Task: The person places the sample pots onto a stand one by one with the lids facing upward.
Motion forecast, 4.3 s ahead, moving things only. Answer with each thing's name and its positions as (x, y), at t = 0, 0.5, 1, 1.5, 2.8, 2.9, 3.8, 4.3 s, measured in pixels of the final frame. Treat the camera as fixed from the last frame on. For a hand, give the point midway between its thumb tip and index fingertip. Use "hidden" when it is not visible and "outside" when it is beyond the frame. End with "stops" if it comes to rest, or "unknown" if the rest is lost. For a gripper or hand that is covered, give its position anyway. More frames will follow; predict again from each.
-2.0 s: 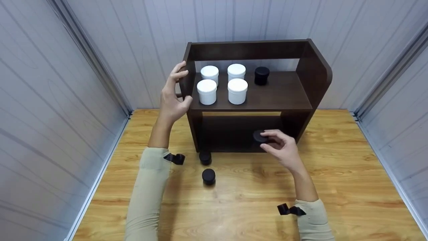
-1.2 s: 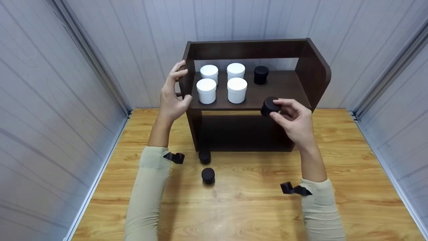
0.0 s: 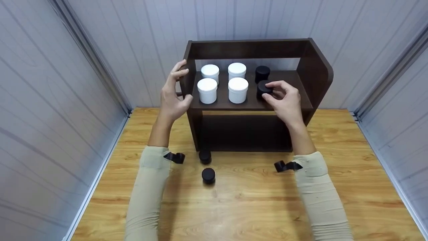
right hand: (263, 89) (262, 89) (264, 88) (268, 96) (257, 131) (254, 133) (220, 160) (212, 173)

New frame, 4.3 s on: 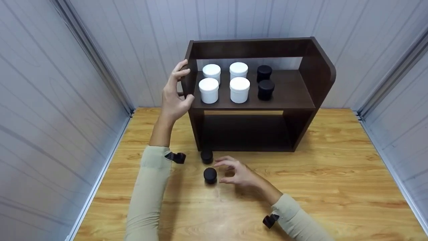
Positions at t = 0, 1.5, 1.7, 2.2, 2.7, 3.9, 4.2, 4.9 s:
small black sample pot: (210, 175) (210, 175) (212, 175) (221, 170) (240, 158) (285, 103) (288, 88) (287, 74)
right hand: (214, 172) (209, 177) (210, 177) (219, 171) (238, 158) (284, 101) (284, 86) (283, 72)

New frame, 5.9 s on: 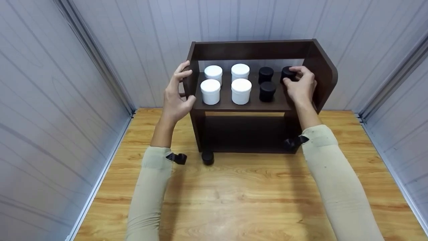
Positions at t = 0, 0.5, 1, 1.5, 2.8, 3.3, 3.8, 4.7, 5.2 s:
right hand: (285, 72) (286, 74) (286, 78) (285, 89) (242, 144) (223, 152) (213, 155) (204, 159) (205, 159)

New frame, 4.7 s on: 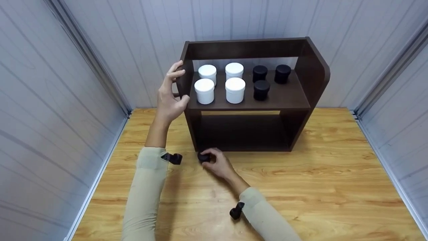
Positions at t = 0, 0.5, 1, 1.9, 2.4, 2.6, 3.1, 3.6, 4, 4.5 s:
small black sample pot: (204, 157) (205, 157) (211, 155) (233, 145) (258, 132) (272, 123) (288, 100) (287, 86) (286, 88) (285, 89)
right hand: (200, 159) (201, 158) (207, 155) (230, 145) (255, 133) (268, 124) (285, 97) (283, 84) stops

